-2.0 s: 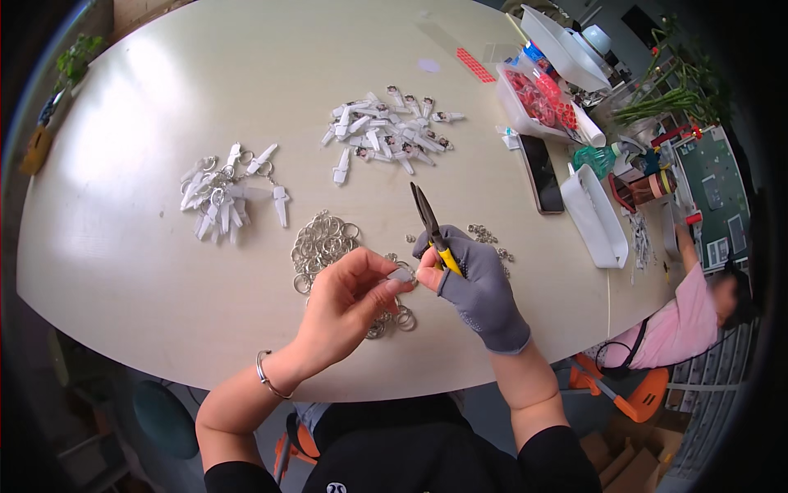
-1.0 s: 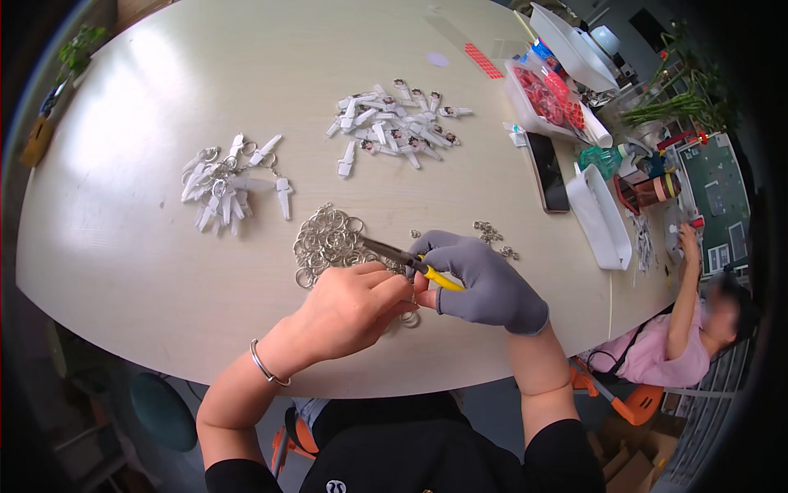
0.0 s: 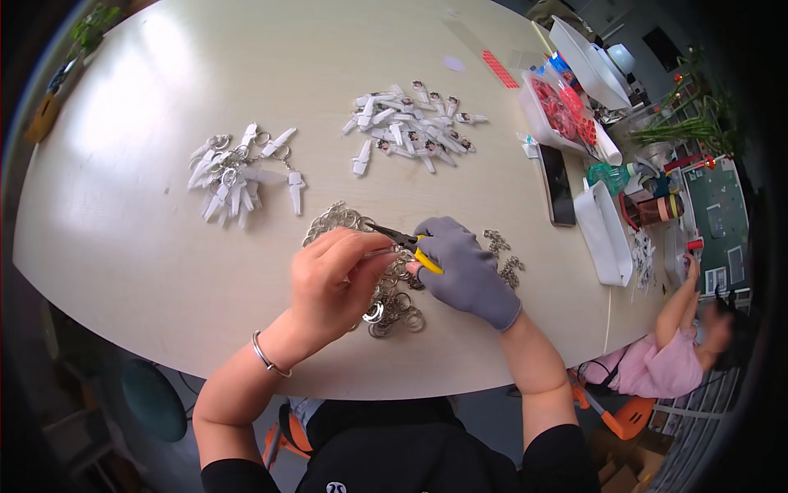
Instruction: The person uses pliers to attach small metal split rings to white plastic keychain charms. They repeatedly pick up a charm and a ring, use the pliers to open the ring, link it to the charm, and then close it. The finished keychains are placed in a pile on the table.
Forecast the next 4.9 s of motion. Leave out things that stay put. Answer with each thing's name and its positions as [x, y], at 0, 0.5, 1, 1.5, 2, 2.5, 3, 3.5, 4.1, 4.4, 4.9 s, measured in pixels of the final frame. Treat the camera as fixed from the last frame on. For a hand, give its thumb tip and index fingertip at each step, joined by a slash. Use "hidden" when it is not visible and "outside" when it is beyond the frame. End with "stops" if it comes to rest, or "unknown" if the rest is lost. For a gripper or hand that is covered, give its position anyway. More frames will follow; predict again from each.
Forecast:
yellow-handled pliers: [410, 244] [450, 218] [455, 217] [466, 225] [458, 306] [450, 316] [450, 316] [451, 315] [468, 292] [508, 248] [465, 231]
metal key ring with chain: hidden [433, 254] [435, 262] [427, 266] hidden hidden hidden hidden hidden [305, 184] hidden
left hand: [387, 254]/[385, 245] [397, 263]/[397, 257] [402, 274]/[403, 267] [392, 281]/[401, 266] [384, 287]/[397, 272] [377, 291]/[394, 278] [373, 291]/[394, 279] [375, 289]/[395, 278] [383, 286]/[394, 273] [286, 189]/[286, 178] [348, 169]/[366, 161]
right hand: [409, 269]/[420, 256] [444, 237]/[435, 256] [455, 242]/[442, 267] [456, 254]/[445, 253] [445, 335]/[472, 314] [440, 340]/[466, 328] [440, 332]/[465, 321] [448, 326]/[471, 321] [459, 320]/[476, 316] [503, 277]/[485, 280] [455, 253]/[455, 248]

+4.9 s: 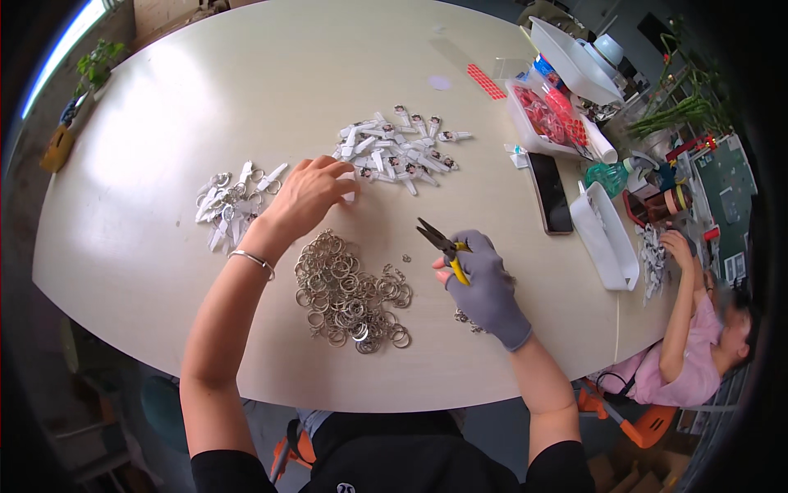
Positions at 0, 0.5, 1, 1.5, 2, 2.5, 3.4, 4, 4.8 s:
yellow-handled pliers: [448, 249] [428, 235] [432, 239] [425, 240] [408, 248] [406, 247] [409, 252] [405, 257] [423, 324]
white figure charm: [348, 190] [356, 216] [366, 251] [373, 275] [379, 283] hidden hidden hidden hidden
left hand: [335, 198]/[352, 189] [350, 187]/[351, 184] [361, 251]/[366, 250] [371, 280]/[377, 274] [379, 295]/[381, 282] [364, 279]/[357, 271] [372, 286]/[369, 277] [376, 302]/[376, 291] [364, 314]/[360, 295]
right hand: [440, 271]/[440, 266] [422, 260]/[434, 253] [432, 261]/[436, 259] [428, 266]/[430, 260] [396, 280]/[404, 279] [390, 277]/[397, 272] [396, 294]/[404, 292] [387, 304]/[394, 297] [408, 358]/[437, 336]

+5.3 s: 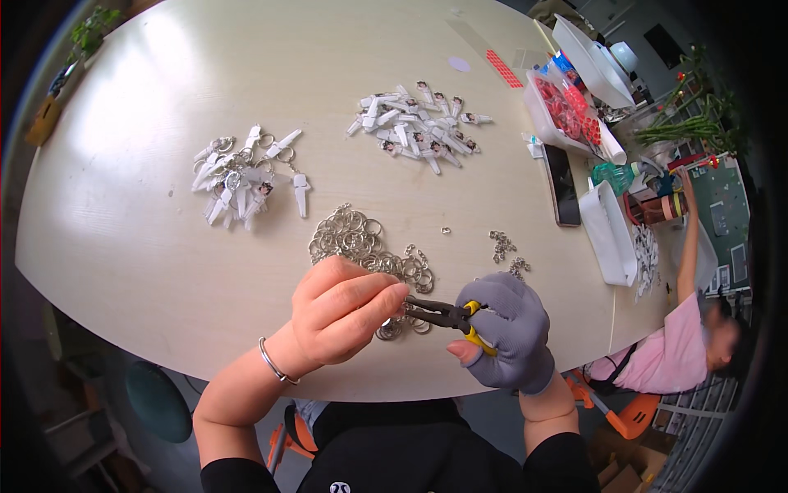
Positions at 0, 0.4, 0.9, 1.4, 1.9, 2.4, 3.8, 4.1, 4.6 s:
yellow-handled pliers: [457, 318] [460, 327] [464, 336] [461, 146] [412, 230] [451, 209] [459, 207] [459, 211] [430, 216]
white figure charm: hidden hidden hidden hidden [386, 238] [374, 228] [384, 233] [392, 241] [403, 258]
left hand: [395, 302]/[404, 286] [388, 301]/[405, 293] [385, 300]/[405, 296] [244, 173]/[244, 152] [386, 233]/[396, 228] [373, 224]/[389, 228] [381, 233]/[396, 238] [392, 246]/[402, 242] [396, 266]/[404, 254]
right hand: [443, 343]/[474, 330] [448, 345]/[485, 342] [459, 348]/[486, 345] [451, 170]/[463, 166] [410, 251]/[416, 244] [452, 229]/[453, 228] [467, 228]/[470, 222] [452, 238]/[456, 234] [420, 249]/[426, 247]

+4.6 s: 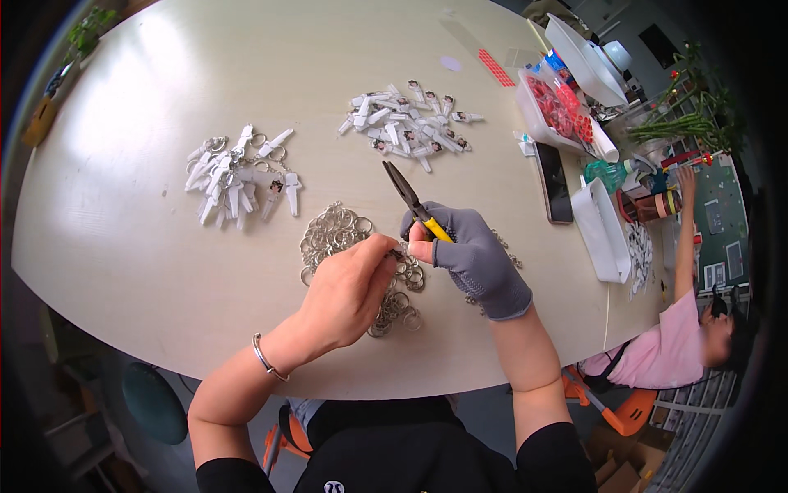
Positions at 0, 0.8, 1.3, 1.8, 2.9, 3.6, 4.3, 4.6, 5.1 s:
yellow-handled pliers: [421, 213] [418, 218] [408, 249] [438, 224] [427, 237] [449, 311] [445, 323] [441, 327] [439, 333]
white figure charm: [394, 255] [383, 250] [377, 247] hidden hidden hidden hidden hidden hidden
metal key ring with chain: hidden hidden hidden [421, 250] [408, 276] hidden hidden hidden hidden
left hand: [387, 263]/[396, 252] [381, 254]/[382, 244] [374, 249]/[376, 240] [399, 276]/[400, 268] [382, 284]/[396, 272] [378, 286]/[392, 271] [377, 300]/[390, 286] [374, 300]/[389, 287] [369, 298]/[389, 283]
right hand: [411, 247]/[417, 244] [401, 250]/[408, 247] [426, 258]/[423, 250] [431, 250]/[436, 253] [414, 271]/[415, 280] [433, 336]/[465, 324] [425, 348]/[459, 334] [420, 351]/[452, 337] [424, 345]/[456, 343]

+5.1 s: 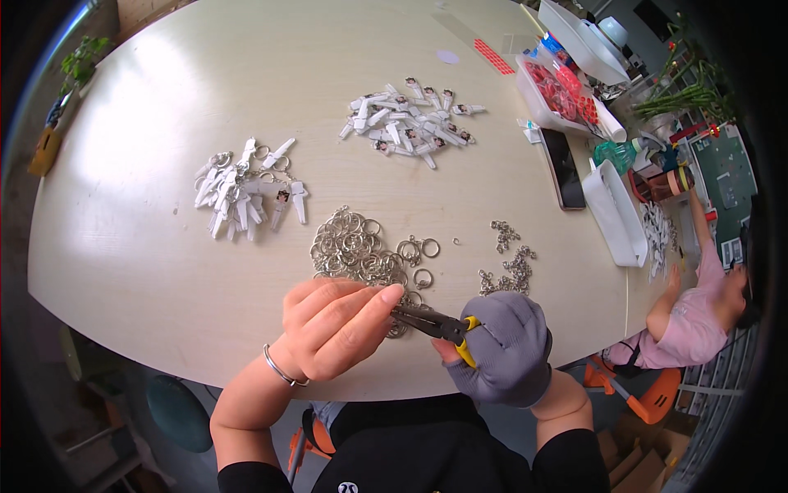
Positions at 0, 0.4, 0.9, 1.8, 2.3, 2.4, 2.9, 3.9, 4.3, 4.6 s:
yellow-handled pliers: [452, 330] [456, 322] [457, 304] [469, 307] [453, 284] [436, 242] [442, 153] [465, 216] [481, 210] [465, 210]
white figure charm: hidden hidden hidden [426, 159] [426, 159] [426, 159] [422, 164] [388, 245] stops
left hand: [379, 299]/[395, 284] [383, 301]/[395, 278] [391, 291]/[400, 267] [383, 299]/[403, 277] [380, 271]/[386, 258] [352, 242]/[355, 230] [327, 208]/[321, 182] [399, 251]/[400, 243] [399, 253]/[398, 243] [403, 257]/[402, 245]
right hand: [437, 343]/[469, 340] [443, 337]/[473, 329] [451, 332]/[468, 322] [450, 323]/[480, 305] [441, 302]/[466, 291] [430, 261]/[451, 248] [428, 178]/[446, 177] [459, 238]/[471, 232] [470, 233]/[477, 234] [454, 234]/[465, 233]

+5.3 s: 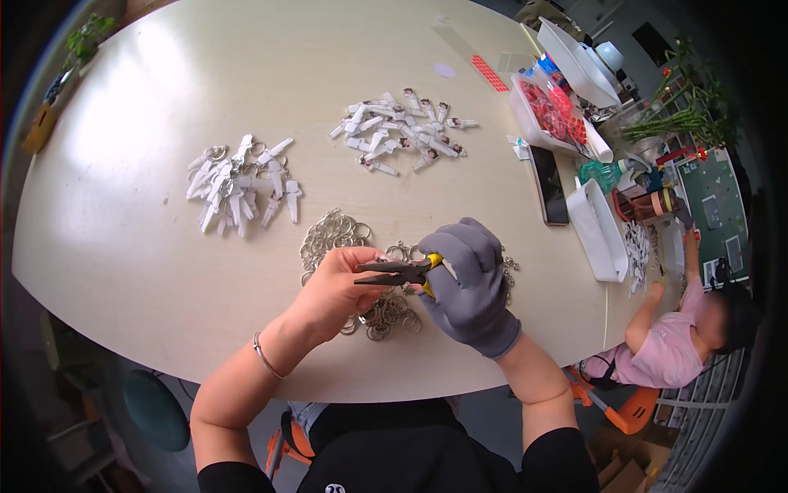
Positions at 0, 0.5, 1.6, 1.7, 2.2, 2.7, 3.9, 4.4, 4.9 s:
yellow-handled pliers: [415, 272] [433, 250] [428, 242] [440, 246] [468, 263] [434, 236] [438, 237] [436, 236] [463, 281]
left hand: [397, 275]/[401, 271] [398, 262]/[401, 269] [398, 282]/[398, 273] [395, 278]/[395, 270] [388, 272]/[391, 264] [385, 267]/[386, 259] [400, 282]/[401, 272] [392, 286]/[402, 271] [383, 294]/[395, 268]
right hand: [415, 277]/[432, 263] [412, 271]/[423, 263] [416, 274]/[420, 270] [431, 270]/[436, 266] [475, 287]/[479, 276] [436, 261]/[444, 250] [436, 263]/[426, 272] [434, 262]/[425, 271] [446, 315]/[459, 297]

